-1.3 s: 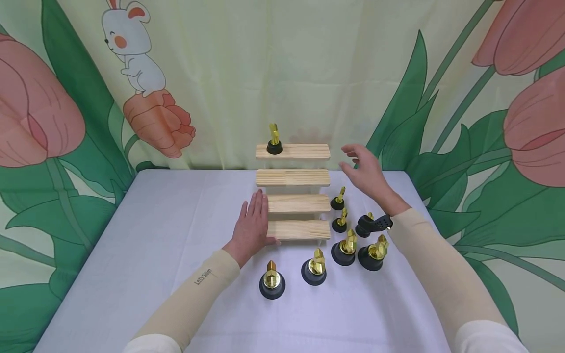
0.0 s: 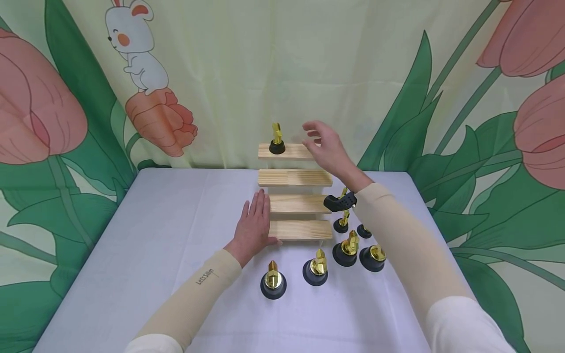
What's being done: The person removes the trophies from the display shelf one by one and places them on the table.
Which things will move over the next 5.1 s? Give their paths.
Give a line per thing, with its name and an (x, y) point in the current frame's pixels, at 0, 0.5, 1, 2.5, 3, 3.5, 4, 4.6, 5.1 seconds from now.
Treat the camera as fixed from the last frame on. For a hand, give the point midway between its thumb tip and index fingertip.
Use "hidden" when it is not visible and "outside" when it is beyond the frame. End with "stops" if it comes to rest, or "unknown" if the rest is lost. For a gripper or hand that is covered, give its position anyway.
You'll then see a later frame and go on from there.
small gold trophy with black base: (277, 141) (277, 141) (277, 141) (283, 144) (290, 144) (299, 145) (305, 145) (318, 146) (326, 147)
right hand: (306, 133) (290, 130) (279, 127) (282, 132) (290, 131) (300, 129) (308, 129) (322, 129) (330, 131)

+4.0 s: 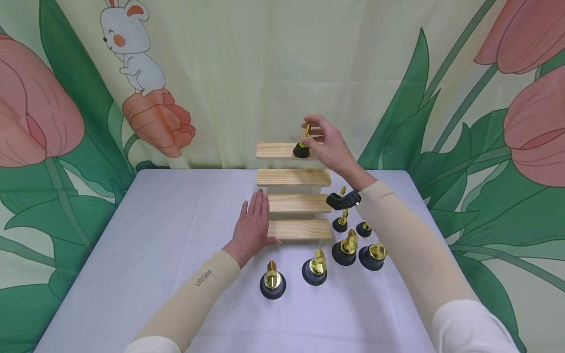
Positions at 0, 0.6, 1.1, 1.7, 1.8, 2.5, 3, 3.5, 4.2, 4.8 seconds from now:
small gold trophy with black base: (303, 144) (315, 146) (323, 147) (330, 148) (333, 148) (347, 153) (354, 159) (358, 167) (362, 178) (365, 186)
right hand: (306, 128) (319, 129) (327, 130) (336, 131) (338, 131) (353, 136) (360, 144) (364, 153) (367, 165) (370, 174)

